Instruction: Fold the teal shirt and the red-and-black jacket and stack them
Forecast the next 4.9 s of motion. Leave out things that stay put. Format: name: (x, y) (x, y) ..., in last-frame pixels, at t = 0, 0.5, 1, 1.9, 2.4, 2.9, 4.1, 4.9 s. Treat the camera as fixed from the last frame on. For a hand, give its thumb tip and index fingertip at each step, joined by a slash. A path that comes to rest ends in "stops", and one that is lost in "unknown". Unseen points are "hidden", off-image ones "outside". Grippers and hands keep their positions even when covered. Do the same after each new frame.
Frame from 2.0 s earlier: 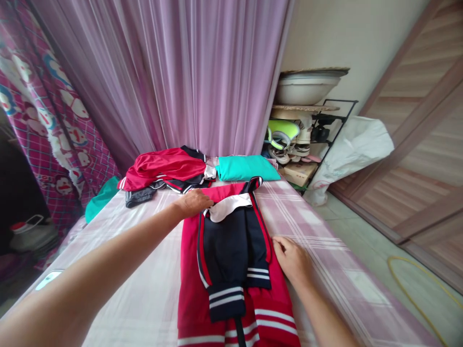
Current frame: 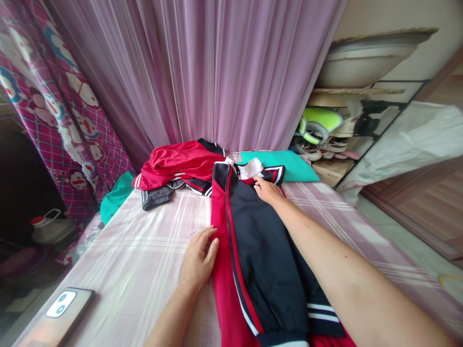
red-and-black jacket: (260, 253) (266, 262) (262, 252) (266, 254) (267, 255) (269, 300) (252, 263) (253, 261)
left hand: (216, 239)/(219, 230) (225, 246)/(224, 233) (225, 245)/(225, 232) (214, 339)/(232, 319) outside/(232, 344) outside (192, 293)/(190, 310) (261, 286)/(258, 258)
right hand: (256, 185)/(253, 179) (256, 209)/(255, 197) (277, 255)/(270, 235) (360, 324)/(331, 310) outside/(341, 334) outside (308, 279)/(309, 277) (269, 287)/(265, 257)

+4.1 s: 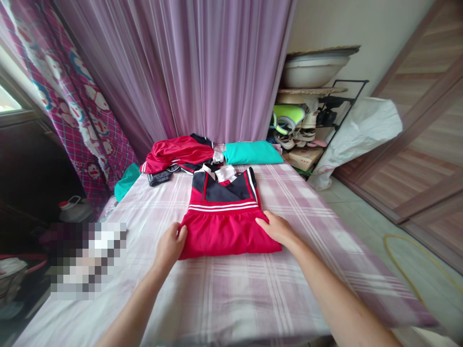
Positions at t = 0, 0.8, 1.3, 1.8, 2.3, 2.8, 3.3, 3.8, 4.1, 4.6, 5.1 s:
red-and-black jacket: (226, 214) (226, 213) (222, 215) (224, 216) (225, 216) (225, 218) (226, 214) (225, 210) (225, 209) (224, 205) (223, 225)
left hand: (185, 224)/(183, 233) (227, 221)/(228, 208) (204, 221)/(205, 209) (189, 222)/(193, 217) (183, 229)/(187, 224) (183, 233)/(185, 225) (191, 214)/(188, 214) (193, 209)/(191, 204) (200, 242)/(205, 223) (183, 231)/(186, 228) (184, 192)/(180, 191)
right hand: (257, 216)/(260, 218) (232, 220)/(232, 207) (239, 224)/(240, 210) (268, 236)/(260, 223) (269, 234)/(262, 223) (266, 244)/(264, 223) (259, 216)/(260, 215) (256, 208)/(257, 204) (262, 235)/(254, 222) (267, 234)/(260, 222) (257, 194)/(260, 187)

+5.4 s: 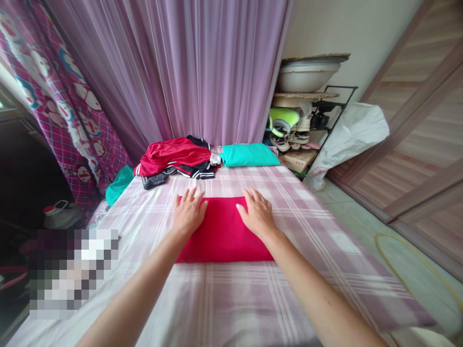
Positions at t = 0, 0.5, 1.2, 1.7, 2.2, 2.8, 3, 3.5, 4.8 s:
left hand: (205, 204)/(203, 194) (209, 210)/(210, 201) (199, 209)/(198, 202) (187, 205)/(188, 205) (186, 207)/(187, 206) (188, 206)/(188, 206) (188, 206)/(189, 206) (185, 207)/(185, 208) (191, 201)/(188, 201)
right hand: (239, 206)/(241, 191) (227, 213)/(230, 204) (264, 195)/(264, 193) (265, 195)/(266, 191) (267, 194)/(267, 191) (269, 196)/(268, 193) (269, 196)/(268, 192) (275, 196)/(273, 192) (252, 200)/(254, 200)

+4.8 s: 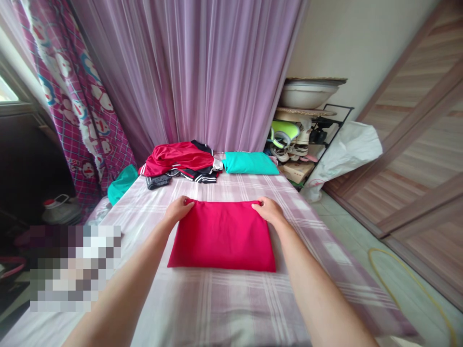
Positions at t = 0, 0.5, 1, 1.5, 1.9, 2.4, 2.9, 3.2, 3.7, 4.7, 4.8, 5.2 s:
red-and-black jacket: (223, 234) (221, 234) (224, 237) (222, 236) (222, 234) (227, 215) stops
left hand: (193, 202)/(190, 202) (215, 215)/(213, 206) (205, 219)/(205, 208) (185, 223)/(180, 219) (186, 224)/(181, 227) (193, 208)/(189, 202) (221, 211)/(219, 201) (212, 215)/(209, 204) (199, 221)/(197, 208) (205, 225)/(209, 222) (209, 226)/(213, 223) (207, 225)/(210, 226)
right hand: (252, 206)/(254, 205) (225, 212)/(226, 204) (244, 223)/(244, 213) (260, 225)/(263, 223) (256, 225)/(259, 230) (260, 207)/(261, 209) (231, 211)/(232, 201) (232, 214)/(234, 204) (234, 214)/(235, 205) stops

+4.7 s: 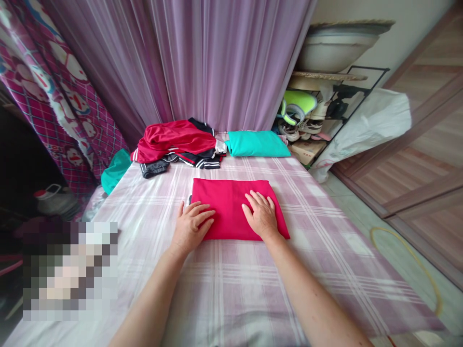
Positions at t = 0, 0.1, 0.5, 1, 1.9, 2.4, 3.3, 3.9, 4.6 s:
left hand: (211, 218)/(214, 215) (216, 220)/(220, 216) (213, 218)/(216, 219) (186, 206)/(188, 207) (220, 216)/(216, 200) (217, 214)/(214, 200) (211, 187)/(207, 181) (191, 204)/(188, 201) (209, 198)/(203, 194)
right hand: (245, 205)/(244, 195) (245, 205)/(244, 195) (245, 205)/(244, 195) (245, 204)/(244, 195) (241, 202)/(242, 192) (257, 191)/(258, 183) (263, 193)/(265, 184) (274, 215)/(276, 216) (266, 200)/(263, 197)

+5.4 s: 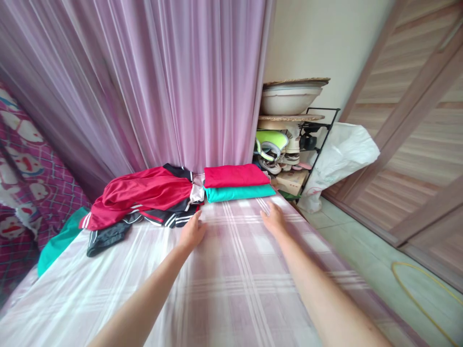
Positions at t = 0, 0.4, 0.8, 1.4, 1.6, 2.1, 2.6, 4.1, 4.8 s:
red-and-black jacket with white panel: (148, 195) (148, 195) (148, 195) (148, 195) (148, 195) (148, 195) (150, 196) (187, 253) (195, 309)
left hand: (204, 224)/(202, 213) (195, 251)/(200, 249) (185, 252)/(188, 248) (184, 252)/(188, 247) (185, 252)/(188, 247) (174, 218)/(175, 211) (159, 201)/(161, 200) (131, 253)/(134, 250) outside
right hand: (263, 210)/(265, 201) (241, 238)/(237, 232) (241, 237)/(237, 236) (237, 239)/(235, 238) (241, 237)/(239, 236) (247, 233)/(244, 233) (245, 235)/(242, 234) (263, 229)/(264, 226) (299, 263)/(296, 248)

